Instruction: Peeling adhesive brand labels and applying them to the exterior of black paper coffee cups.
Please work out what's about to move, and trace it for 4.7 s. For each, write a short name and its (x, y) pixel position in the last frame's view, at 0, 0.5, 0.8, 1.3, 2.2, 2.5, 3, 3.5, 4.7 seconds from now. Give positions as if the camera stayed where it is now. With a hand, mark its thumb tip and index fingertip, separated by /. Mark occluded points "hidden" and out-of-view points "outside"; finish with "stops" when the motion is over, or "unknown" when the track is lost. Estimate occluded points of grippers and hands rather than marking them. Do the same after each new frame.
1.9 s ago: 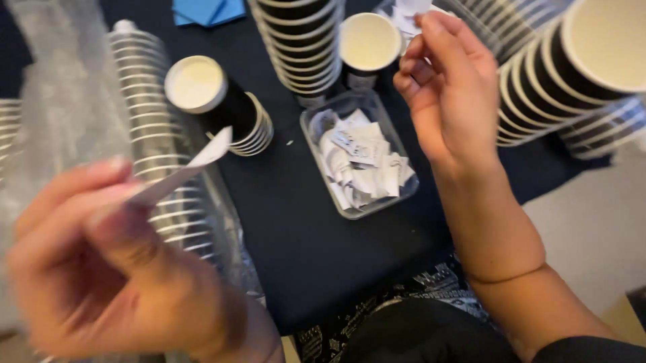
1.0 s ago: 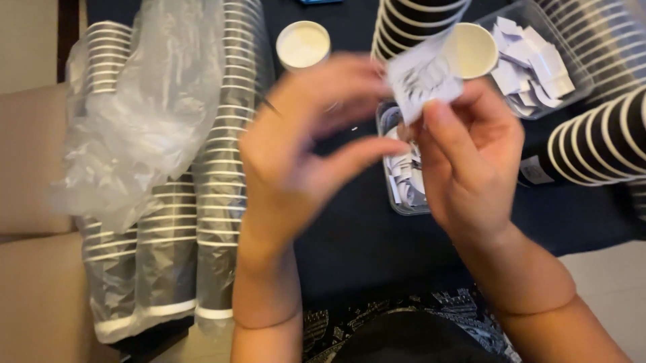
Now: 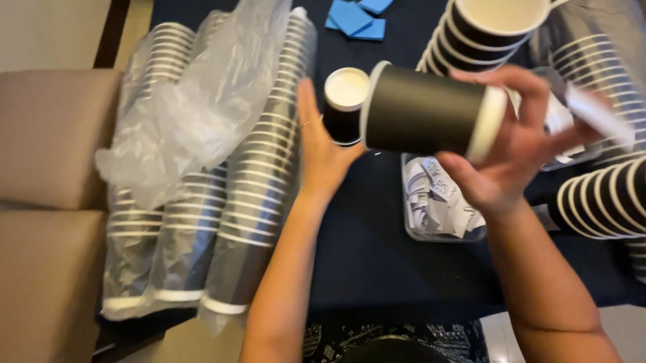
black paper cup: (432, 113) (388, 171) (383, 169) (394, 181) (409, 192) (409, 194) (563, 115) (496, 106) (496, 106)
white MC logo label: (601, 116) (488, 150) (467, 131) (414, 186) (415, 198) (415, 206) (542, 125) hidden hidden
left hand: (377, 140)/(308, 85) (397, 213)/(384, 164) (372, 176)/(374, 149) (377, 170)/(384, 155) (403, 191)/(393, 161) (395, 194)/(394, 158) (371, 190)/(378, 151) (381, 183)/(387, 158) (393, 185)/(398, 172)
right hand: (445, 150)/(611, 107) (410, 209)/(484, 158) (450, 166)/(465, 145) (423, 176)/(428, 185) (426, 177)/(444, 195) (432, 201)/(468, 165) (588, 124)/(613, 139) (478, 122)/(539, 121) (416, 188)/(412, 185)

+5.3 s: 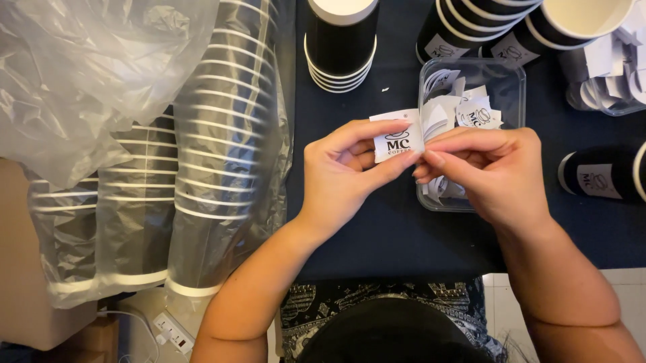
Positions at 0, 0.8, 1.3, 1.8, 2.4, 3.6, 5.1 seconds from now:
black paper cup: (342, 24) (342, 24) (342, 24) (342, 24) (342, 24) (330, 59) (409, 131)
white MC logo label: (397, 136) (400, 135) (422, 137) (375, 124) (424, 125) outside (463, 159)
white label backing paper: hidden hidden hidden (488, 88) (625, 43) hidden hidden
left hand: (411, 161)/(404, 127) (413, 162)/(406, 127) (418, 156)/(418, 146) (342, 123)/(349, 129) (401, 152)/(396, 138) (360, 101)/(297, 34) (361, 124)/(386, 97)
right hand: (427, 158)/(424, 150) (429, 160)/(427, 155) (427, 156)/(431, 159) (531, 110)/(521, 122) (628, 61)/(633, 44) (318, 101)/outside (482, 186)/(506, 146)

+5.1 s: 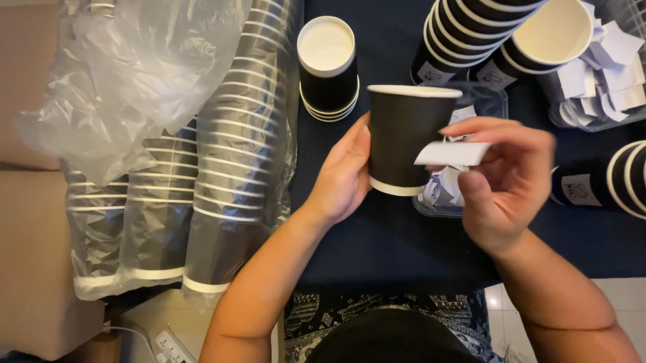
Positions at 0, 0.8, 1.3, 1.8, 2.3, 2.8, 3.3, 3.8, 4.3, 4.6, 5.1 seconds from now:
black paper cup: (408, 139) (409, 148) (410, 150) (408, 155) (419, 155) (431, 158) (611, 15) (558, 31) stops
white MC logo label: (451, 153) (425, 164) (421, 162) (411, 164) (425, 178) (440, 192) hidden hidden hidden hidden hidden
white MC logo label: hidden hidden hidden hidden hidden hidden hidden hidden (468, 142) (473, 155) (394, 132)
left hand: (364, 131)/(387, 109) (384, 141)/(410, 129) (406, 169)/(409, 135) (391, 157)/(407, 138) (394, 161)/(400, 129) (396, 178)/(400, 126) (386, 161)/(378, 107) (390, 157)/(387, 112) (394, 154)/(397, 119) (402, 158)/(411, 138) (397, 152)/(403, 136)
right hand: (468, 175)/(487, 142) (433, 150)/(446, 157) (428, 152)/(443, 160) (415, 181)/(459, 174) (411, 174)/(467, 181) (416, 203)/(502, 127) outside (483, 128)/(491, 120) (471, 151)/(473, 145) (490, 138)/(488, 138) (418, 155)/(423, 141)

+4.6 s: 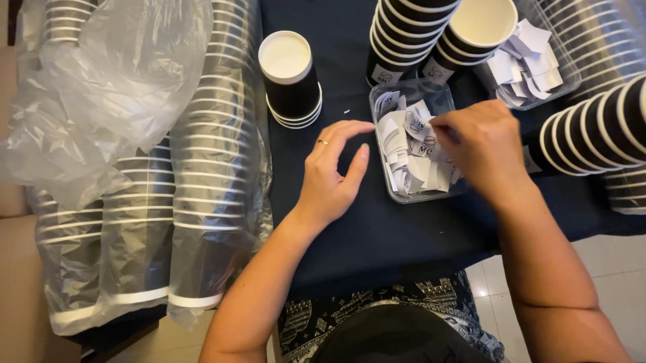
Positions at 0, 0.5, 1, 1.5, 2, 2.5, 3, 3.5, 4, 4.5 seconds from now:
black paper cup: (290, 74) (290, 74) (290, 74) (290, 74) (290, 74) (290, 74) (290, 74) (290, 74) (283, 84) (352, 43)
white MC logo label: (429, 141) (354, 125) (355, 132) (357, 131) (374, 133) (352, 114) (379, 120) (352, 95) (221, 23) (357, 157)
left hand: (364, 147)/(370, 128) (359, 143)/(363, 128) (368, 145)/(358, 128) (370, 148)/(363, 131) (376, 151)/(374, 140) (333, 127)/(330, 129) (357, 137)/(352, 133) (351, 128)/(307, 108) (313, 119)/(262, 79) (315, 109)/(246, 72)
right hand: (441, 125)/(438, 124) (378, 142)/(380, 129) (379, 148)/(381, 144) (383, 149)/(384, 146) (384, 153)/(384, 150) (542, 75)/(539, 76) (497, 91)/(503, 81) (360, 104)/(365, 96) (270, 112)/(248, 22) (358, 142)/(375, 130)

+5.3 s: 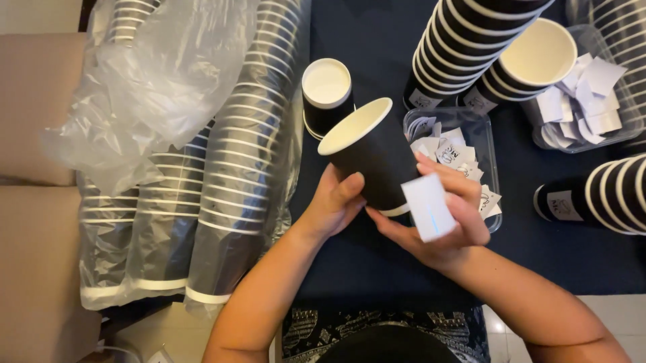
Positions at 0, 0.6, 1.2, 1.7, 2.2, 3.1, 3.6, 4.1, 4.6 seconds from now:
black paper cup: (371, 156) (392, 170) (395, 174) (406, 183) (400, 179) (386, 180) outside (541, 68) (541, 68)
white MC logo label: (428, 207) (406, 187) (409, 185) (410, 192) (402, 189) (387, 198) (592, 77) hidden hidden
left hand: (362, 175)/(374, 141) (368, 159)/(369, 131) (397, 186)/(374, 129) (388, 175)/(390, 142) (367, 163)/(380, 137) (355, 172)/(369, 138) (375, 188)/(377, 139) (379, 189)/(380, 153) (386, 182)/(391, 159)
right hand: (370, 214)/(446, 181) (414, 170)/(426, 183) (410, 171)/(427, 185) (405, 188)/(455, 195) (398, 196)/(455, 198) (435, 179)/(468, 169) (618, 84)/outside unknown

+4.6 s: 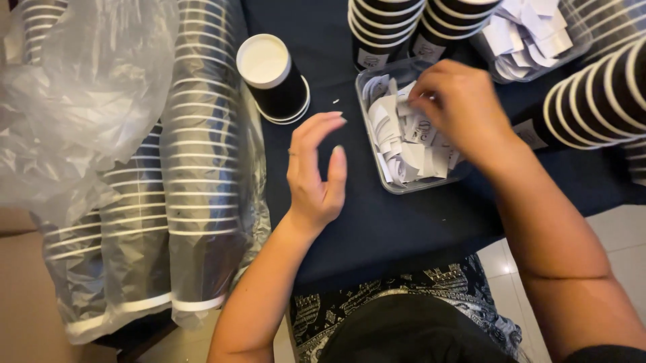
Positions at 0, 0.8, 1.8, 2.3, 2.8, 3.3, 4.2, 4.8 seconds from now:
black paper cup: (272, 76) (272, 76) (272, 76) (272, 76) (272, 76) (272, 76) (275, 84) (322, 48)
white MC logo label: (412, 99) (343, 137) (346, 138) (328, 124) (336, 106) (322, 108) (195, 12) outside
white label backing paper: hidden hidden hidden (407, 94) (507, 27) hidden hidden hidden
left hand: (337, 150)/(337, 125) (354, 150)/(342, 139) (362, 156)/(350, 142) (302, 127)/(304, 130) (322, 130)/(310, 124) (325, 139)/(304, 131) (308, 121)/(253, 81) (316, 114)/(265, 80)
right hand: (412, 104)/(411, 101) (367, 146)/(368, 142) (372, 152)/(372, 149) (439, 107)/(439, 108) (507, 36)/(503, 38) (340, 105)/(349, 95) (250, 119)/(230, 4) (332, 98)/outside

